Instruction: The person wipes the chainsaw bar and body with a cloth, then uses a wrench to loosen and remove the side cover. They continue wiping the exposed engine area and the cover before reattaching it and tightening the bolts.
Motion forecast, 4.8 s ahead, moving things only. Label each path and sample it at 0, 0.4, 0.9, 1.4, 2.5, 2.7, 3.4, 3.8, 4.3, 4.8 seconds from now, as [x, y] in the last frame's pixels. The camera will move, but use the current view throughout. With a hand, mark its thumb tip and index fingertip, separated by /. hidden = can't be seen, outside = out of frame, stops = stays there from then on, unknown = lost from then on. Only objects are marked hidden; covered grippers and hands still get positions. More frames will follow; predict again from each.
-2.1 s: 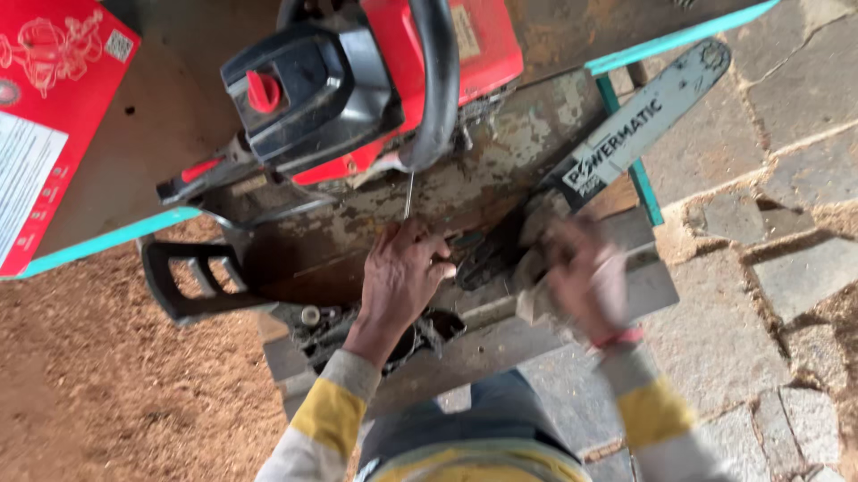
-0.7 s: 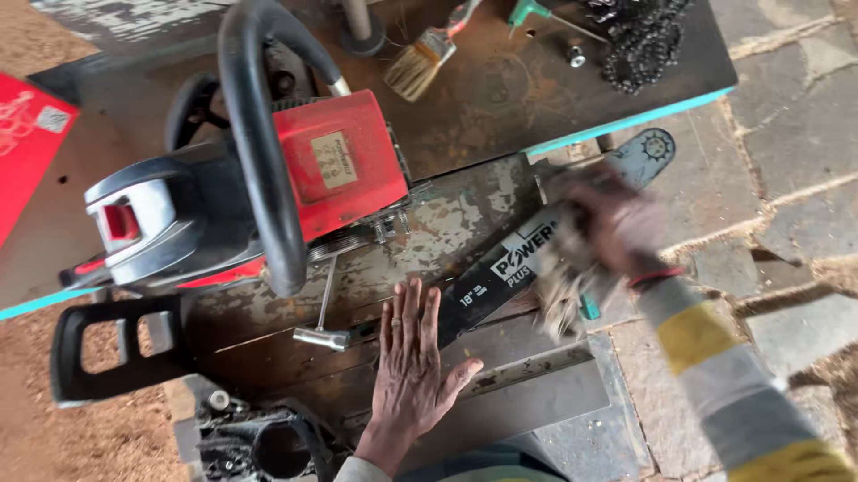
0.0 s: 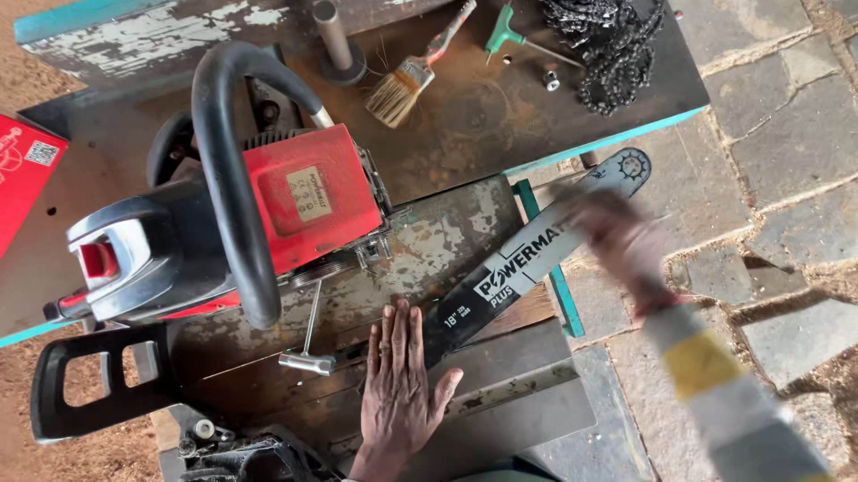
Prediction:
Powermatic chainsaw guide bar: [499, 281] [502, 288] [502, 274] [552, 240] [527, 251] [498, 269] [497, 259] [496, 264] stops
dirty olive-grey cloth: [579, 214] [607, 237] [621, 258] [487, 291] [521, 286] [636, 186] [707, 146] [560, 235] [603, 271] [731, 232]
left hand: [458, 370]/[410, 309] [459, 370]/[423, 316] [418, 324]/[403, 333] [439, 355]/[394, 286] [423, 342]/[399, 295] [426, 341]/[402, 293] [419, 335]/[398, 290] stops
right hand: [579, 208]/[565, 214] [619, 202]/[607, 218] [637, 199]/[635, 219] [432, 364]/[426, 318] [473, 318]/[455, 297] [624, 183]/[614, 177] [691, 158]/[678, 155] [582, 266]/[555, 253] [556, 283]/[548, 273] [647, 215]/[640, 204]

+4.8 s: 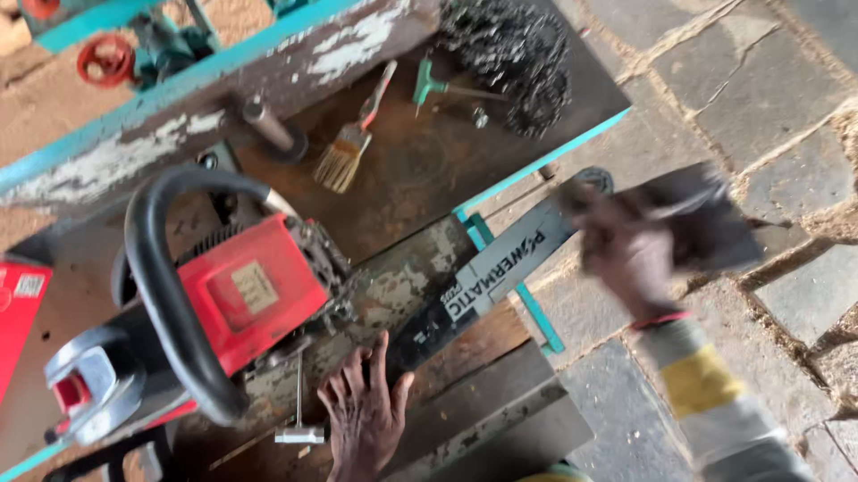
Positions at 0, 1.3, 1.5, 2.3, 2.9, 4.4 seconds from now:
Powermatic chainsaw guide bar: [466, 292] [474, 280] [482, 269] [475, 273] [467, 296] [466, 292]
dirty olive-grey cloth: [677, 214] [493, 319] [472, 296] [510, 296] [652, 211] [448, 308]
left hand: [407, 375]/[377, 336] [412, 374]/[379, 333] [409, 379]/[379, 339] [406, 376]/[376, 338] [434, 381]/[395, 330] [364, 415]/[344, 387]
right hand: [597, 213]/[589, 203] [430, 369]/[426, 359] [473, 318]/[459, 307] [472, 345]/[447, 316] [688, 206]/[690, 167] [434, 319]/[437, 297]

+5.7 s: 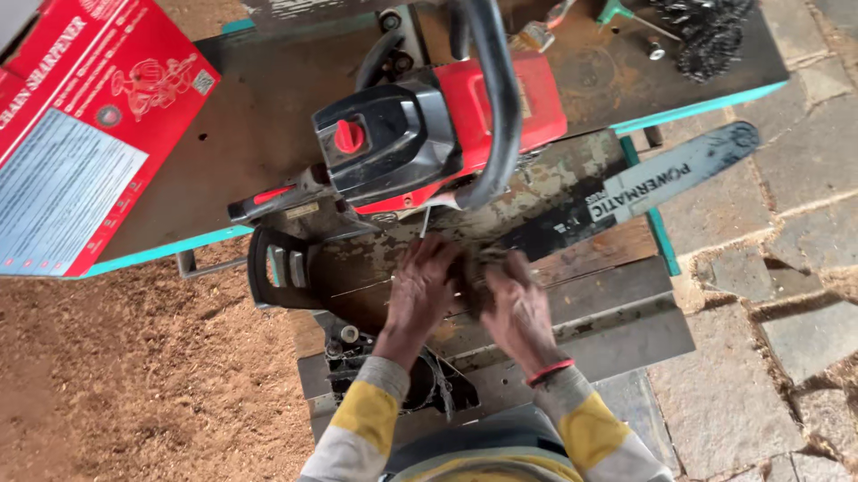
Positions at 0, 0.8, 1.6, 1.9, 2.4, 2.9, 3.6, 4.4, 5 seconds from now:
Powermatic chainsaw guide bar: [603, 204] [615, 200] [611, 209] [607, 206] [584, 209] [587, 214] [588, 213] [609, 196] [595, 211]
dirty olive-grey cloth: [483, 268] [579, 227] [466, 305] [562, 238] [533, 232] [758, 156] [722, 161] [627, 227] [500, 255]
left hand: [454, 272]/[457, 252] [465, 263]/[457, 260] [443, 259]/[462, 245] [451, 245]/[458, 228] [529, 258]/[503, 213] [543, 268]/[506, 215] [540, 263]/[506, 212] [540, 255]/[504, 207] [420, 254]/[428, 235]
right hand: [488, 301]/[493, 272] [567, 245]/[567, 233] [490, 302]/[489, 276] [551, 233]/[536, 247] [524, 269]/[515, 237] [744, 167]/[752, 140] [706, 175]/[699, 172] [563, 257]/[562, 220] [520, 268]/[516, 233]

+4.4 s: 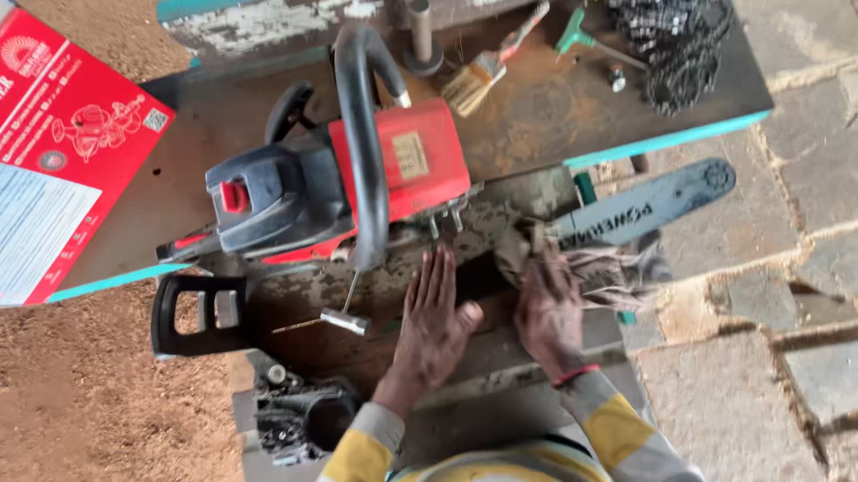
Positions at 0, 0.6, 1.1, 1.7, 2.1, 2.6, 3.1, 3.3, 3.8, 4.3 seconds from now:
Powermatic chainsaw guide bar: [570, 234] [555, 251] [555, 251] [539, 258] [541, 259] [576, 268] [552, 272] [578, 267] [537, 266] [548, 267]
dirty olive-grey cloth: [590, 268] [442, 304] [462, 301] [655, 249] [618, 279] [682, 291] [578, 266] [673, 262] [666, 206] [610, 257]
left hand: [477, 308]/[444, 254] [339, 313]/[366, 284] [440, 323]/[486, 304] [476, 326]/[450, 275] [456, 323]/[435, 282] [469, 320]/[468, 306] [464, 314]/[457, 306] [460, 313]/[447, 309] [455, 327]/[452, 337] [476, 338]/[479, 366]
right hand: [524, 299]/[520, 260] [462, 318]/[458, 281] [492, 309]/[493, 264] [697, 219]/[686, 213] [654, 229]/[639, 233] [715, 272]/[701, 283] [554, 299]/[565, 276] [693, 222]/[739, 186] [693, 204]/[670, 200] [597, 261]/[590, 264]

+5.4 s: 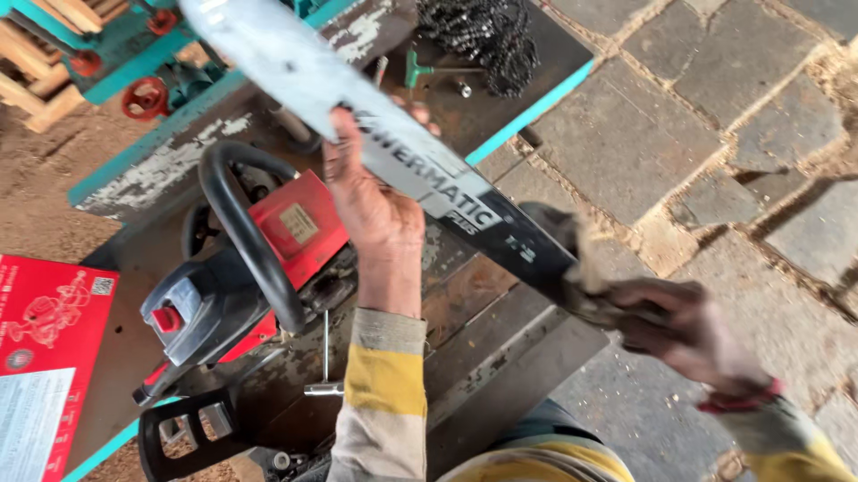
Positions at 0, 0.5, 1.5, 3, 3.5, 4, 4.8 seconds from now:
Powermatic chainsaw guide bar: [418, 167] [429, 197] [367, 213] [324, 60] [326, 61] [340, 48] [323, 17]
dirty olive-grey cloth: [579, 268] [537, 232] [682, 198] [465, 11] [459, 31] [537, 28] [492, 22]
left hand: [335, 122]/[354, 94] [309, 156]/[361, 170] [313, 173]/[342, 190] [297, 80]/[314, 100] [288, 88]/[303, 100] [298, 85]/[311, 92] [377, 64]/[384, 50]
right hand: [627, 325]/[617, 304] [563, 225]/[533, 207] [655, 175]/[647, 160] [412, 17]/outside outside outside/[476, 3] outside

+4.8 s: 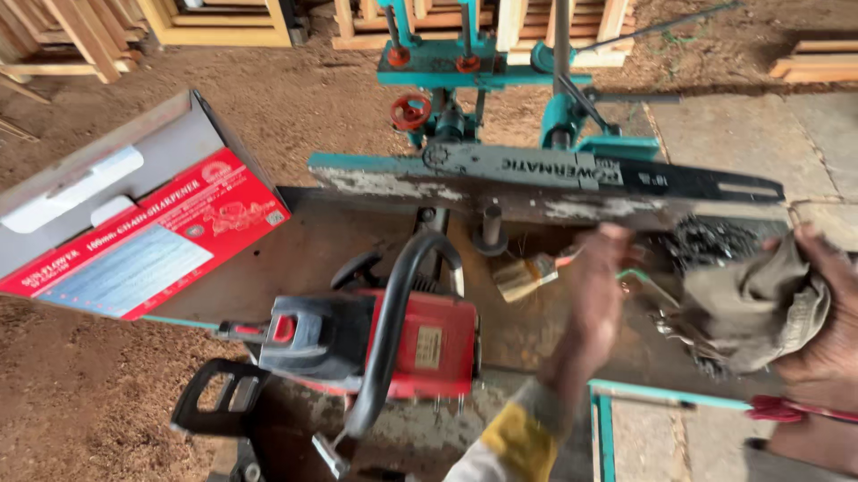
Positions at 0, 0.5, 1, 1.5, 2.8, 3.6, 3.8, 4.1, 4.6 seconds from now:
dirty olive-grey cloth: [751, 305] [570, 419] outside [460, 331] [531, 306] [114, 405] [138, 399] [145, 432] [236, 397]
black side cover with brake guard: [235, 428] [235, 428] [235, 428] [235, 428] [235, 428] outside outside outside outside
left hand: [604, 242]/[619, 227] [559, 394]/[562, 375] outside [350, 360]/[333, 303] [352, 328]/[340, 290] [93, 414]/[103, 389] [107, 415]/[117, 393] [120, 437]/[124, 403] [212, 400]/[219, 383]
right hand: [807, 241]/[777, 253] [565, 450]/[560, 426] outside/[514, 467] [396, 332]/[407, 300] [548, 287]/[550, 280] outside outside outside outside

